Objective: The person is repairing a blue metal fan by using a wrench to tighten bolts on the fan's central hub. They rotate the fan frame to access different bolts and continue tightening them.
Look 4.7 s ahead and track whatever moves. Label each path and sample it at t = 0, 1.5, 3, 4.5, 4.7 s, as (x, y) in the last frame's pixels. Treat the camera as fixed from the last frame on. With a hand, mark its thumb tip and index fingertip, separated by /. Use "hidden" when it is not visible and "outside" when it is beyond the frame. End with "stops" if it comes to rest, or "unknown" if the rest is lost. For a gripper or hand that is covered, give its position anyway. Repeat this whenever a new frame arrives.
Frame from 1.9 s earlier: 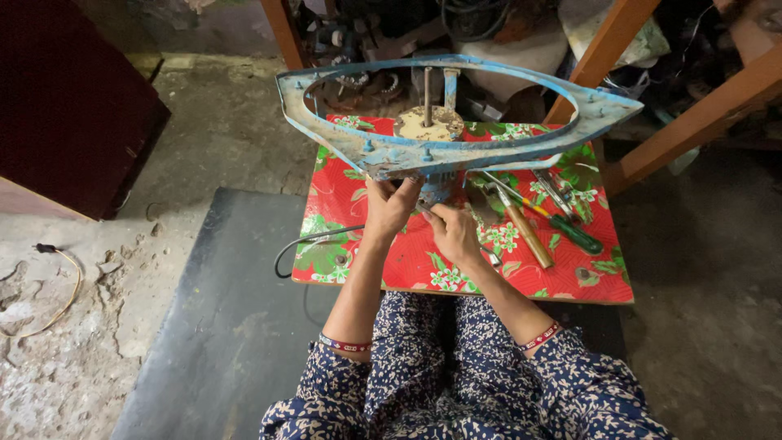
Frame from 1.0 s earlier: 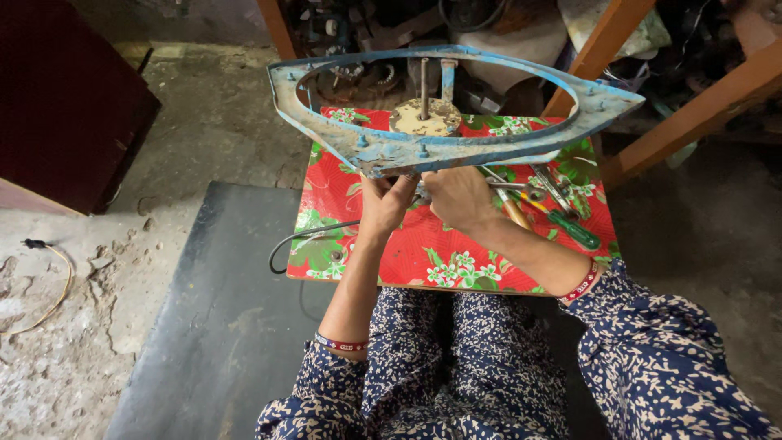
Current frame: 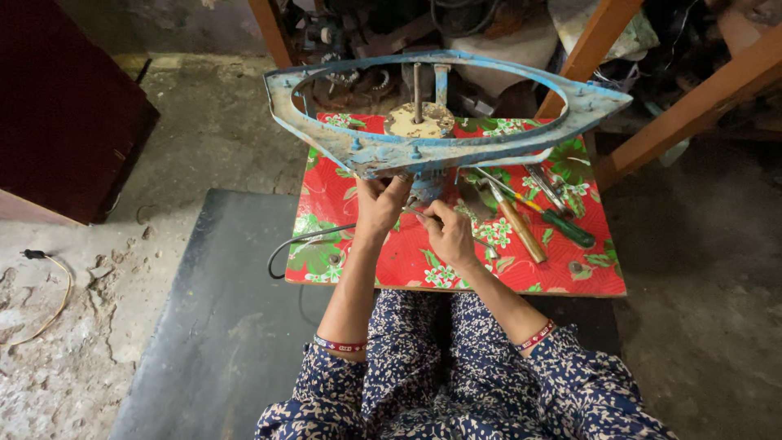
silver ring wrench: (455, 230) (471, 210) (483, 189) (467, 235) (466, 230)
left hand: (408, 170)/(405, 170) (410, 174)/(408, 180) (412, 170)/(410, 181) (405, 219)/(409, 226) (398, 220)/(404, 215)
right hand: (422, 215)/(429, 219) (433, 188)/(442, 198) (433, 183)/(442, 184) (436, 220)/(436, 227) (444, 221)/(438, 210)

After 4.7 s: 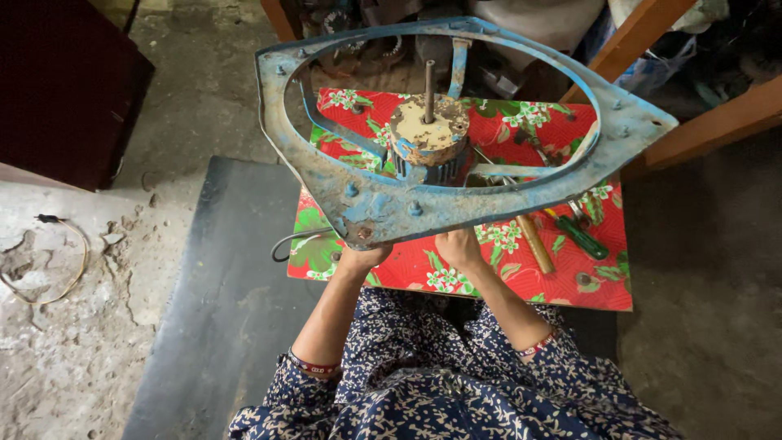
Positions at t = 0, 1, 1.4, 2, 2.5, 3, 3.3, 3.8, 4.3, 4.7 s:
blue metal fan frame with motor: (437, 130) (440, 121) (433, 120) (430, 119) (431, 115) stops
silver ring wrench: (464, 232) (489, 216) (474, 214) (450, 230) (480, 214) (484, 193) (486, 190) (447, 231) (452, 229) (473, 218)
left hand: (394, 224)/(400, 219) (430, 216)/(403, 192) (421, 201)/(412, 187) (418, 207)/(413, 189) (416, 204)/(412, 188) (419, 201)/(413, 185) (425, 200)/(412, 183) (419, 200)/(412, 186) (420, 204)/(418, 193) (417, 206)/(425, 193)
right hand: (442, 221)/(437, 209) (445, 197)/(449, 188) (446, 200)/(445, 192) (425, 209)/(427, 213) (437, 199)/(440, 191) (447, 194)/(448, 189) (439, 186)/(443, 187) (419, 202)/(420, 207) (426, 204)/(428, 203) (441, 202)/(440, 195)

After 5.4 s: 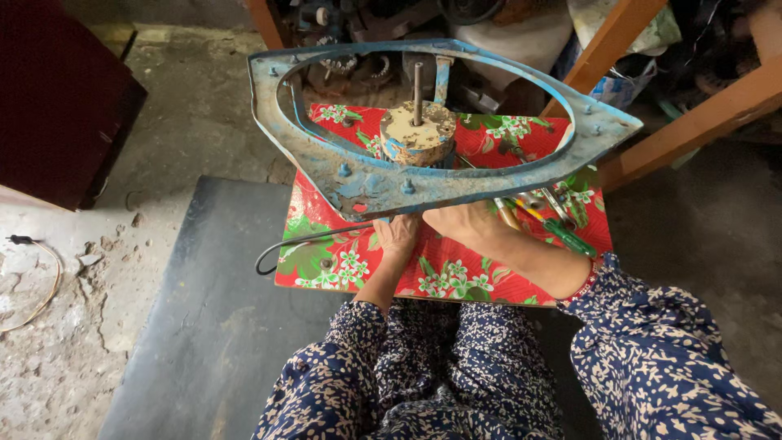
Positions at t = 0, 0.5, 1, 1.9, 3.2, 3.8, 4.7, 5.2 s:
silver ring wrench: (479, 203) (439, 241) (433, 254) (479, 191) (481, 217) (478, 216) (445, 239) (485, 230)
left hand: (415, 214)/(413, 198) (420, 216)/(414, 205) (410, 204)/(404, 200) (423, 210)/(416, 200) (429, 204)/(411, 193) (401, 208)/(394, 193) (453, 147)/(443, 112) (456, 156)/(446, 110)
right hand: (432, 197)/(428, 190) (419, 215)/(418, 215) (411, 237)/(411, 240) (432, 192)/(435, 188) (440, 203)/(441, 197) (442, 200)/(441, 191) (420, 210)/(420, 213) (447, 206)/(451, 201)

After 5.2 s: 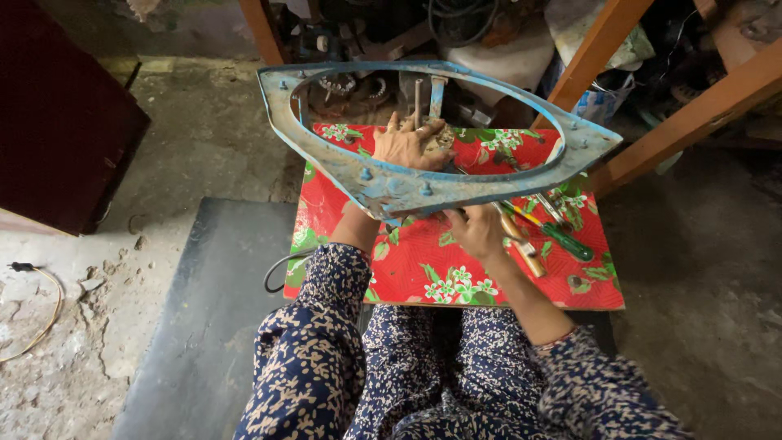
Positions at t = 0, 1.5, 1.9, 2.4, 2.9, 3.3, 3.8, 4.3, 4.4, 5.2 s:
silver ring wrench: (484, 227) (490, 177) (482, 216) (450, 248) (489, 207) (488, 192) (488, 209) (449, 242) (454, 244) (484, 213)
right hand: (447, 207)/(451, 202) (431, 200)/(435, 189) (440, 208)/(431, 198) (418, 231)/(422, 232) (443, 202)/(438, 197) (422, 197)/(422, 193) (436, 207)/(431, 198) (420, 219)/(420, 210) (421, 228)/(423, 225) (432, 199)/(430, 193)

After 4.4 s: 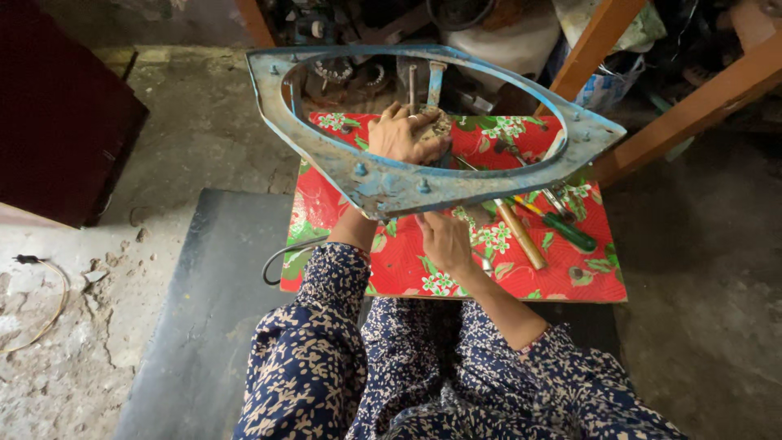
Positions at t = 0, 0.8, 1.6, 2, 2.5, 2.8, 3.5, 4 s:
silver ring wrench: (453, 237) (483, 205) (457, 235) (454, 234) (484, 209) (488, 202) (489, 189) (489, 181)
right hand: (419, 222)/(422, 218) (430, 192)/(427, 186) (419, 210)/(416, 196) (423, 210)/(425, 216) (433, 196)/(432, 188) (419, 188)/(423, 184) (423, 193)/(431, 190) (426, 188)/(434, 181)

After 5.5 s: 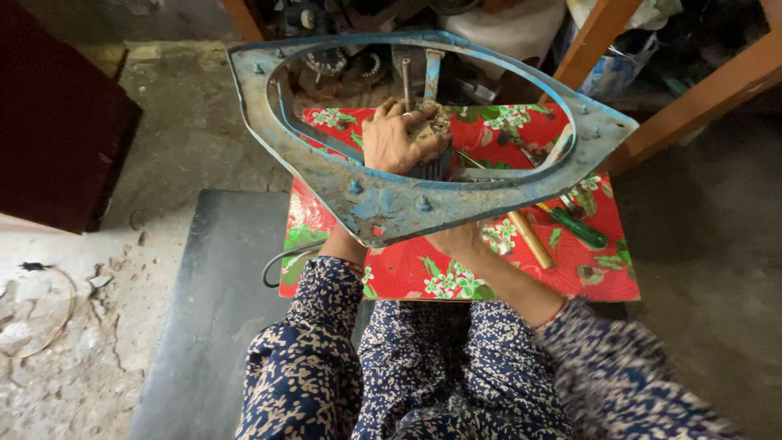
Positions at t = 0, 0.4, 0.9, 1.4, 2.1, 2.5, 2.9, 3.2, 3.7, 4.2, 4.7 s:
silver ring wrench: (470, 220) (457, 234) (484, 204) (472, 210) (489, 200) (445, 237) (460, 227) (504, 217) (501, 233) stops
left hand: (446, 140)/(431, 107) (441, 144)/(430, 111) (445, 138)/(431, 107) (443, 146)/(445, 120) (447, 143)/(433, 108) (445, 140)/(433, 109) (445, 140)/(431, 109) (447, 140)/(432, 110) (446, 144)/(430, 112) (424, 169)/(430, 137) (370, 139)/(387, 120)
right hand: (420, 212)/(423, 203) (416, 218)/(422, 219) (430, 187)/(428, 183) (423, 192)/(425, 183) (422, 198)/(419, 185) (415, 208)/(413, 194) (419, 223)/(414, 214) (459, 213)/(457, 200) (533, 159)/(553, 153) (550, 159)/(565, 145) (545, 112)/(548, 113)

